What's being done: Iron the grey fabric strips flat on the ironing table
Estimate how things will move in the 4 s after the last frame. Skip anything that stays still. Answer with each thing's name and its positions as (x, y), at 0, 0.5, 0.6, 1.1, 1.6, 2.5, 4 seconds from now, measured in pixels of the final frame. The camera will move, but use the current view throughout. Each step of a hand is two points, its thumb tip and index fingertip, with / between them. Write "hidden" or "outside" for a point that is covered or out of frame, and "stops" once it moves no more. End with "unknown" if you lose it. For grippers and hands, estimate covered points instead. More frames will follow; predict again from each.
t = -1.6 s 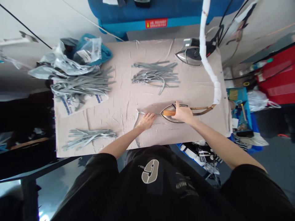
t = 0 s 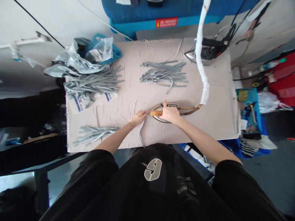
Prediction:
steam iron with wooden handle: (163, 114) (160, 114) (158, 114) (172, 113) (183, 111) (204, 108) (163, 114)
grey fabric strip: (146, 115) (144, 116) (143, 116) (145, 115) (150, 114) (154, 113) (147, 118)
left hand: (145, 116)/(147, 118) (144, 116)/(146, 116) (143, 116)/(145, 116) (141, 116)/(142, 116) (145, 116)/(146, 111) (172, 120)/(175, 113) (145, 121)/(150, 117)
right hand: (159, 116)/(166, 98) (156, 115)/(162, 99) (154, 115)/(159, 100) (171, 115)/(175, 107) unknown

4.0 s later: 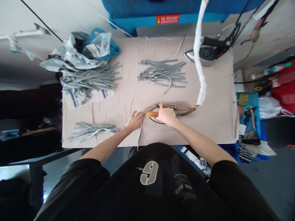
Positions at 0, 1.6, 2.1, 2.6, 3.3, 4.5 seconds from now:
steam iron with wooden handle: (159, 114) (205, 108) stops
grey fabric strip: (143, 117) (146, 114) (157, 128) (153, 103) (150, 115) (147, 116)
left hand: (141, 120)/(147, 117) (141, 114)/(141, 111) (159, 119)/(157, 120) (136, 100)/(139, 96) (143, 114)/(143, 111) (170, 111)/(169, 104)
right hand: (156, 116)/(162, 100) (204, 106)/(207, 102) (160, 129)/(155, 128) (185, 110)/(180, 114) (173, 114)/(174, 110) (172, 122)/(170, 114)

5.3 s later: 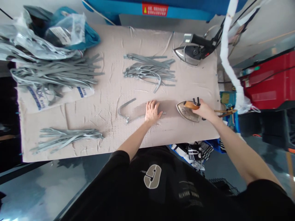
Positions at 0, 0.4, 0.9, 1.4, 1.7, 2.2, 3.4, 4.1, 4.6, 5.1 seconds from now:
steam iron with wooden handle: (189, 110) (177, 115) (173, 115) (174, 115) (169, 113) (165, 113) (152, 112) (143, 113) stops
grey fabric strip: (136, 118) (136, 117) (134, 119) (133, 119) (133, 119) (130, 120) (119, 113) (117, 112) (121, 112) (117, 112)
left hand: (162, 111)/(159, 103) (161, 111)/(159, 103) (157, 112)/(157, 104) (157, 112)/(156, 104) (154, 112)/(154, 104) (148, 112)/(147, 104) (131, 116)/(133, 115) (128, 119)/(129, 118) (125, 118)/(128, 118) (126, 117)/(129, 119)
right hand: (192, 109)/(199, 100) (177, 118)/(184, 103) (175, 117)/(182, 102) (175, 117)/(182, 102) (170, 116)/(176, 100) (165, 116)/(172, 99) (154, 115)/(157, 97) (144, 115)/(144, 107) (143, 116)/(144, 99) (144, 116)/(148, 98)

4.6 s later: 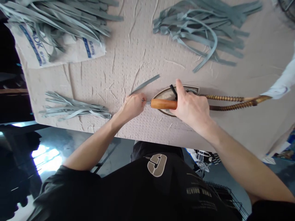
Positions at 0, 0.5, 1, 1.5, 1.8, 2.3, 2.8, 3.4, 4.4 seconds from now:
steam iron with wooden handle: (171, 103) (172, 102) (171, 102) (171, 102) (174, 103) (168, 103) (226, 109) (251, 98) (245, 98)
grey fabric strip: (138, 92) (134, 91) (133, 92) (127, 95) (129, 98) (141, 103) (143, 104) (142, 101) (182, 117)
left hand: (142, 101)/(145, 101) (143, 100)/(146, 104) (142, 100)/(144, 105) (143, 98)/(144, 101) (143, 98)/(144, 101) (135, 96)/(137, 93) (137, 94)/(139, 92) (174, 101)/(176, 97) (201, 114)/(196, 119)
right hand: (169, 106)/(179, 80) (170, 106)/(185, 79) (168, 105)/(182, 80) (169, 106)/(183, 79) (171, 106)/(185, 80) (172, 102)/(177, 83) (232, 113)/(250, 89) (263, 97)/(275, 84) (216, 118)/(212, 123)

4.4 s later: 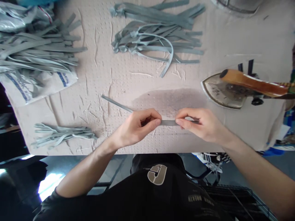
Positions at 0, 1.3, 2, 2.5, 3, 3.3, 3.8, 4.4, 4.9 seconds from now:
grey fabric strip: (164, 122) (156, 115) (148, 19) stops
grey fabric strip: hidden hidden hidden (71, 139) hidden hidden hidden hidden (132, 118)
left hand: (160, 121)/(159, 126) (121, 115)/(119, 119) (58, 99)/(63, 98) (81, 140)/(86, 138) unknown

